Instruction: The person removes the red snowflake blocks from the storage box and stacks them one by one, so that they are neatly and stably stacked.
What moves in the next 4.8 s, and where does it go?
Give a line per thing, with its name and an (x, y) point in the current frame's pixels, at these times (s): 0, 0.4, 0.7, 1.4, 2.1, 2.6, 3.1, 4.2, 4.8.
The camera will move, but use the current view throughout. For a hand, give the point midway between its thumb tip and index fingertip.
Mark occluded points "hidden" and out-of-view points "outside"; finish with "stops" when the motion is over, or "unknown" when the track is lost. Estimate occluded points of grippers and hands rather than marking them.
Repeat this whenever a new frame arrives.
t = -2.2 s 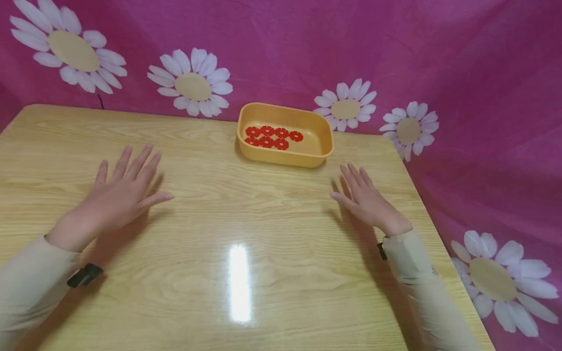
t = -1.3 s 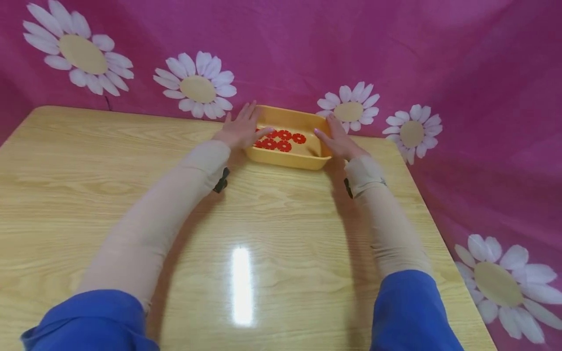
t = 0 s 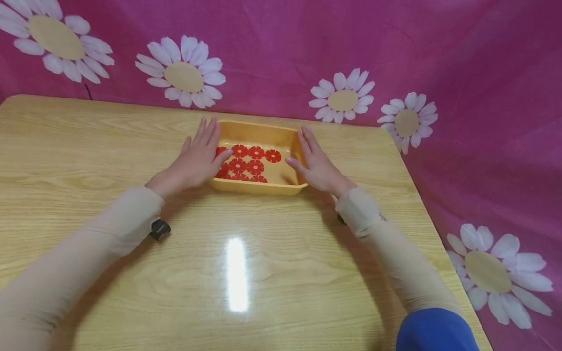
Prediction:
yellow plastic storage box: (258, 158) (248, 176) (241, 189) (236, 201) (237, 202) hidden hidden hidden (239, 201)
red snowflake block: (273, 156) (273, 156) (273, 156) (273, 156) (248, 192) (252, 195) (283, 168) hidden (335, 191)
left hand: (231, 139) (218, 159) (209, 174) (200, 189) (200, 189) unknown
right hand: (296, 146) (287, 162) (281, 173) (277, 184) (253, 187) (254, 193) (285, 166) (314, 167) (240, 226)

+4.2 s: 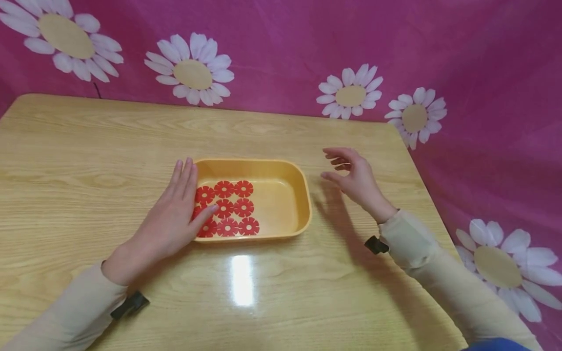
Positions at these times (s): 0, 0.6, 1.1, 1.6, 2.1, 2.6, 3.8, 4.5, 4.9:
red snowflake block: (249, 227) (249, 227) (251, 225) (323, 156) (350, 182) (347, 185) stops
red snowflake block: (244, 208) (244, 208) (244, 208) (244, 208) (244, 208) (244, 208) (244, 209) (285, 167) (347, 174)
right hand: (324, 163) (252, 222) (254, 223) (323, 157) (351, 179) (351, 177) (247, 207) (287, 169) (346, 170)

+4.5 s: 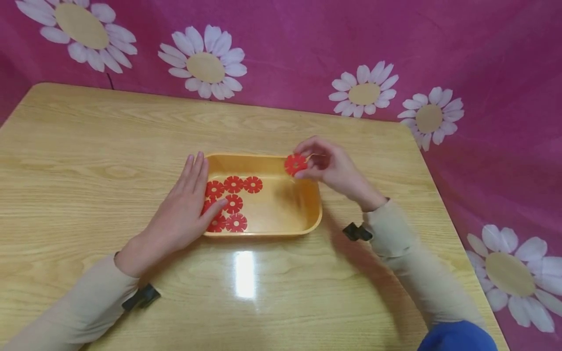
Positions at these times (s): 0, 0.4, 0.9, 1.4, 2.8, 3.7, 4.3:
red snowflake block: (296, 165) (358, 174) (357, 184) stops
red snowflake block: (253, 184) (253, 184) (253, 184) (253, 184) (254, 192) (302, 163) (363, 182)
right hand: (298, 167) (357, 169) (360, 180) (326, 164) (256, 193) (303, 165) (360, 180)

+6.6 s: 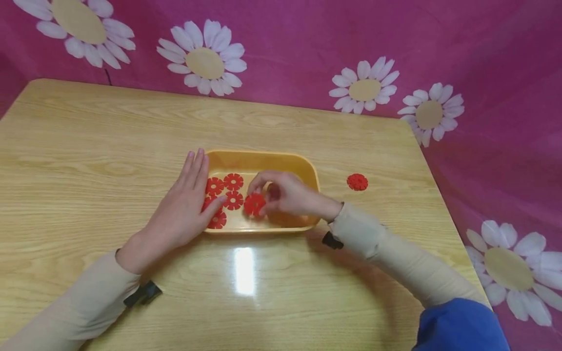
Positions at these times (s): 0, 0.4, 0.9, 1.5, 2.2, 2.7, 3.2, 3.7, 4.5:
red snowflake block: (313, 180) (348, 161) (359, 179) (357, 181) (357, 181) (357, 181) (357, 181) (357, 181) hidden
red snowflake block: (234, 200) (234, 200) (234, 200) (234, 200) (236, 204) (243, 202) (325, 153) (361, 175) (358, 179)

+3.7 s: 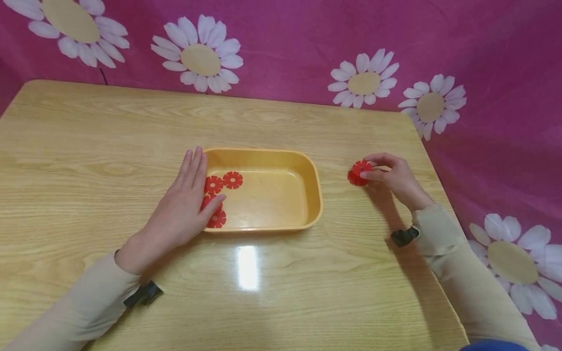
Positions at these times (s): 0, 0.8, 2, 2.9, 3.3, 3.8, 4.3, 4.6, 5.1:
red snowflake block: (233, 179) (233, 179) (232, 180) (259, 173) (344, 154) (362, 173) (357, 177) stops
right hand: (363, 165) (356, 162) (236, 178) (261, 174) (340, 152) (361, 167) (358, 162) (313, 158) (226, 203)

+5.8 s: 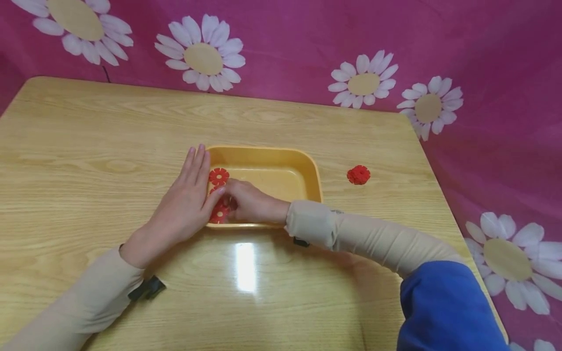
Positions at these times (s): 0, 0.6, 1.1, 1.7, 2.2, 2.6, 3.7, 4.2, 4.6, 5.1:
red snowflake block: (220, 214) (235, 210) (308, 164) (365, 169) (361, 172) stops
red snowflake block: (218, 193) (218, 193) (218, 193) (218, 193) (218, 193) (218, 193) (227, 199) (244, 191) (330, 148) (365, 166)
right hand: (227, 210) (238, 205) (309, 164) (365, 165) (363, 161) (303, 162) (228, 198) (246, 189) (328, 150) (364, 164)

